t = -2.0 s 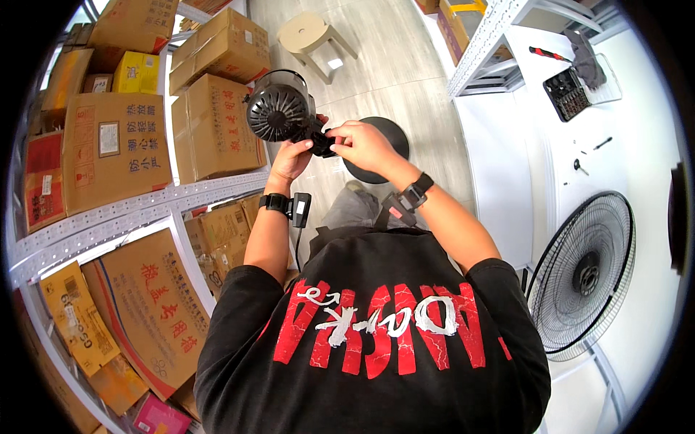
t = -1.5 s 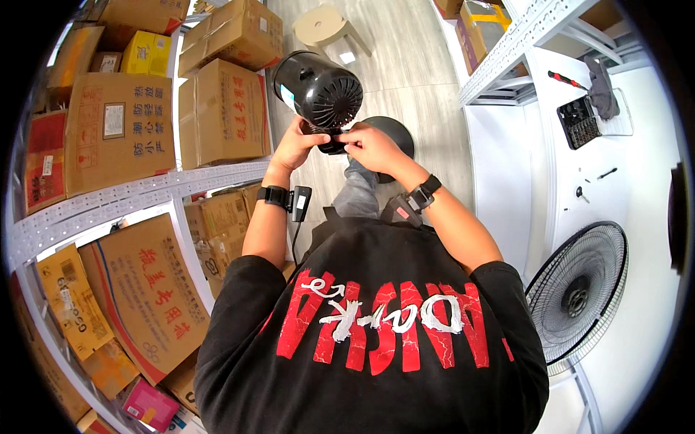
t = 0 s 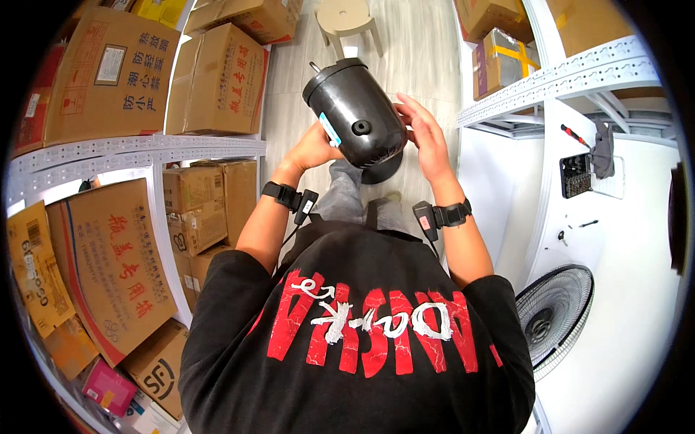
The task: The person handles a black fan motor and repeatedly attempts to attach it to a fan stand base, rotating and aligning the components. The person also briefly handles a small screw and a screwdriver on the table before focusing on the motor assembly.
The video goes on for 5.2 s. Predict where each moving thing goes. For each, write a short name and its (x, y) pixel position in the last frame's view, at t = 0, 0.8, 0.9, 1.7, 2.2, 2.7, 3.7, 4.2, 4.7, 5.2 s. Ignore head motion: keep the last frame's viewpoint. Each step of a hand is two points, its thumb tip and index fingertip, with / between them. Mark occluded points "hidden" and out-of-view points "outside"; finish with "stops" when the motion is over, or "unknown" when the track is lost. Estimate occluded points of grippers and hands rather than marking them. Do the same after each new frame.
black fan motor: (355, 112) (338, 123) (340, 123) (331, 121) (319, 119) (328, 109) (326, 103) (356, 100) (364, 93) (372, 83)
left hand: (355, 154)/(354, 114) (343, 131)/(359, 118) (343, 130)/(359, 117) (330, 110)/(318, 94) (305, 106)/(305, 97) (323, 80)/(322, 90) (303, 85)/(319, 98) (319, 95)/(324, 109) (297, 82)/(315, 78) (331, 88)/(337, 89)
right hand: (400, 121)/(397, 99) (335, 166)/(363, 126) (333, 164)/(358, 130) (330, 167)/(360, 128) (382, 149)/(383, 126) (365, 159)/(364, 147) (326, 150)/(357, 110) (352, 139)/(392, 97) (391, 120)/(400, 76) (419, 88)/(407, 61)

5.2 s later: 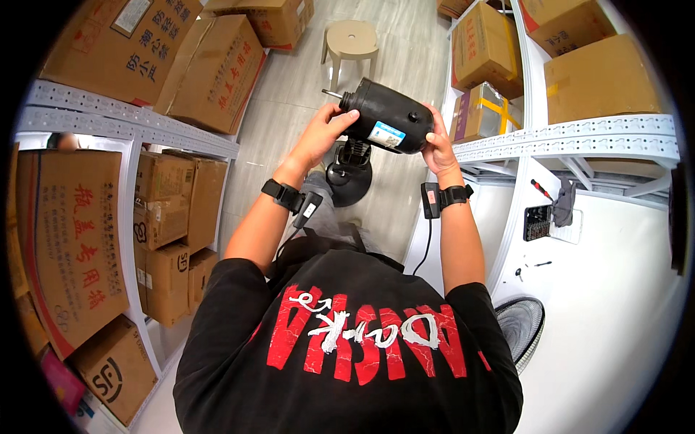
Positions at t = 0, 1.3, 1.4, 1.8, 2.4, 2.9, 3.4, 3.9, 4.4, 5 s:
black fan motor: (388, 117) (367, 106) (366, 105) (365, 107) (369, 102) (379, 112) (377, 112) (366, 108) (353, 105) (350, 107)
left hand: (354, 112)/(352, 113) (343, 149)/(337, 141) (344, 149)/(337, 142) (343, 148)/(332, 138) (337, 115)/(366, 62) (349, 125)/(384, 73) (368, 88)/(379, 74) (363, 74)/(373, 84) (340, 79)/(349, 76) (334, 81)/(340, 77)
right hand: (429, 132)/(420, 104) (366, 57)/(366, 82) (364, 57)/(364, 82) (369, 59)/(373, 82) (392, 139)/(400, 122) (349, 152)/(377, 145) (360, 155)/(391, 154) (349, 153)/(393, 146) (354, 156)/(373, 148) (355, 155)/(375, 143)

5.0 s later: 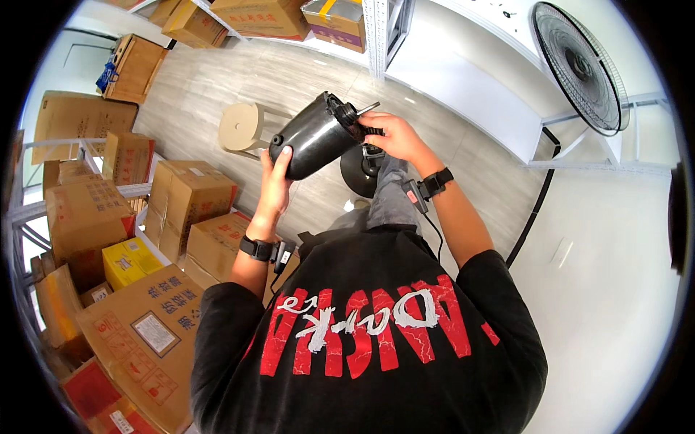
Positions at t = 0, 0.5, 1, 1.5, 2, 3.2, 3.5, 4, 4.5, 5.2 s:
black fan motor: (315, 137) (318, 123) (327, 110) (349, 122) (347, 122) (382, 109) (380, 109) (388, 111) (387, 105) (400, 103)
left hand: (285, 147)/(280, 141) (277, 108)/(285, 117) (305, 78)/(314, 81) (370, 109)/(366, 73) (305, 177)/(304, 162) (367, 137)/(355, 114) (364, 138)/(350, 110) (362, 123)/(364, 104) (359, 124)/(371, 110) (369, 119)/(379, 110)
right hand: (365, 142)/(357, 120) (357, 147)/(353, 122) (346, 155)/(359, 142) (377, 151)/(395, 119) (369, 141)/(365, 80) (387, 138)/(407, 85) (395, 129)/(415, 85) (387, 136)/(410, 93) (393, 123)/(407, 86) (418, 135)/(430, 86)

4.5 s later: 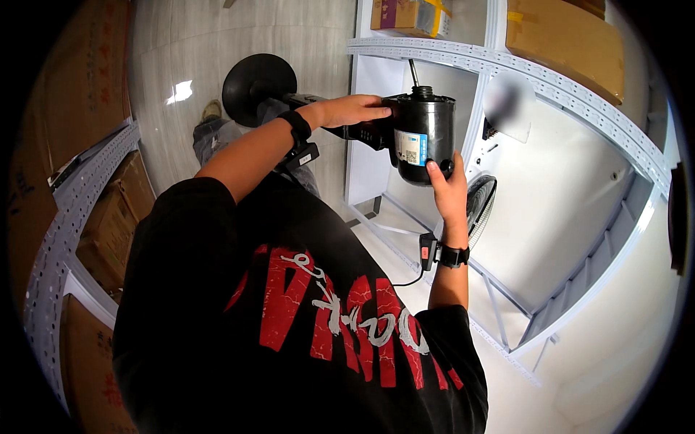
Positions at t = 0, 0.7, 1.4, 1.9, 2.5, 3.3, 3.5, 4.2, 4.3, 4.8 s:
black fan motor: (425, 138) (426, 145) (425, 152) (422, 153) (415, 147) (396, 132) (394, 134) (352, 127) (349, 127) (338, 116)
left hand: (389, 111)/(397, 111) (397, 119)/(401, 119) (388, 137)/(404, 118) (382, 142)/(401, 114) (395, 151)/(406, 105) (387, 112)/(367, 93) (394, 114)/(364, 91) (391, 118)/(339, 93) (388, 120)/(335, 94) (358, 102)/(330, 84)
right hand: (427, 162)/(444, 149) (415, 177)/(444, 161) (409, 192)/(445, 168) (405, 184)/(439, 163) (390, 178)/(432, 162) (396, 186)/(421, 142) (392, 188)/(419, 141) (399, 199)/(403, 165) (400, 194)/(405, 162) (454, 140)/(452, 128)

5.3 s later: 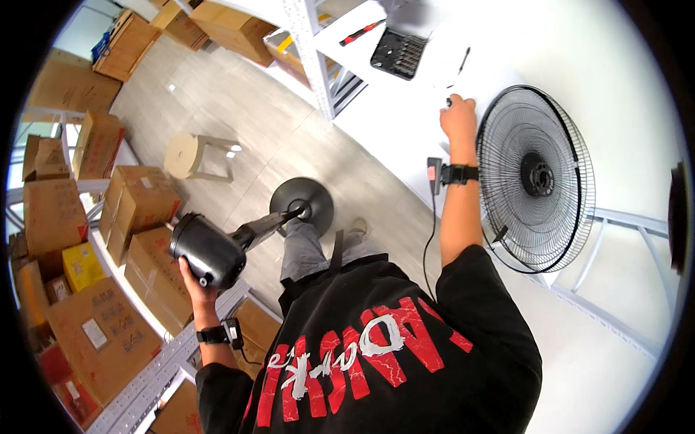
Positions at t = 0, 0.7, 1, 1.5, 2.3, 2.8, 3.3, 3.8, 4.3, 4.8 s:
screw with black knob: (450, 102) (427, 76) (264, 202) (247, 217) (245, 222) (245, 223) (241, 222) (242, 222) (243, 228) hidden
left hand: (178, 258)/(194, 243) (181, 258)/(197, 245) (179, 260)/(197, 246) (173, 264)/(188, 249) (176, 268)/(190, 255) (175, 269)/(193, 256) (174, 270)/(187, 256) (177, 263)/(193, 251) (178, 263)/(195, 249) (187, 244)/(205, 234)
right hand: (444, 109)/(454, 99) (426, 83)/(425, 73) (270, 197)/(265, 192) (250, 222)/(249, 217) (247, 227)/(245, 224) (249, 228)/(246, 224) (241, 226)/(242, 226) (241, 219)/(247, 221) (243, 229)/(243, 231) (234, 213)/(242, 215)

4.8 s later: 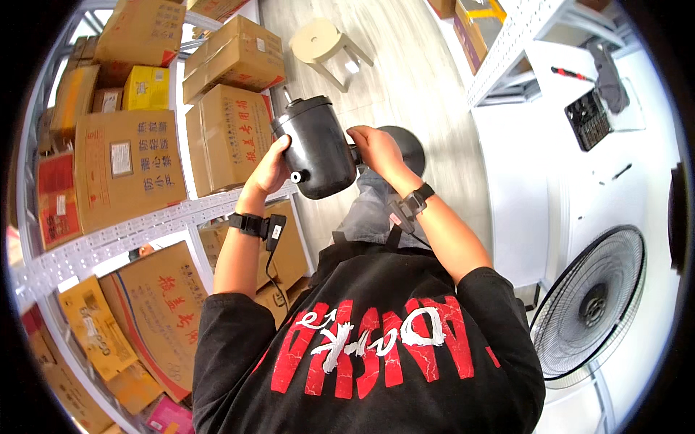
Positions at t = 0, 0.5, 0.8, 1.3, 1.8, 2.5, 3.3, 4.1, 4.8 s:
black fan motor: (316, 148) (327, 136) (328, 139) (329, 139) (332, 140) (335, 143) (321, 143) (309, 146) (308, 148)
left hand: (285, 133)/(307, 132) (298, 123)/(320, 123) (301, 127)/(331, 114) (309, 125)/(340, 115) (314, 128)/(340, 111) (306, 134)/(331, 130) (330, 190)/(343, 145) (304, 187)/(329, 157) (303, 186)/(326, 154)
right hand: (352, 132)/(355, 138) (363, 127)/(358, 129) (381, 120)/(376, 116) (402, 122)/(394, 120) (407, 117)/(401, 113) (391, 127)/(389, 117) (379, 129)/(371, 124) (372, 141)/(366, 139) (369, 140)/(363, 139)

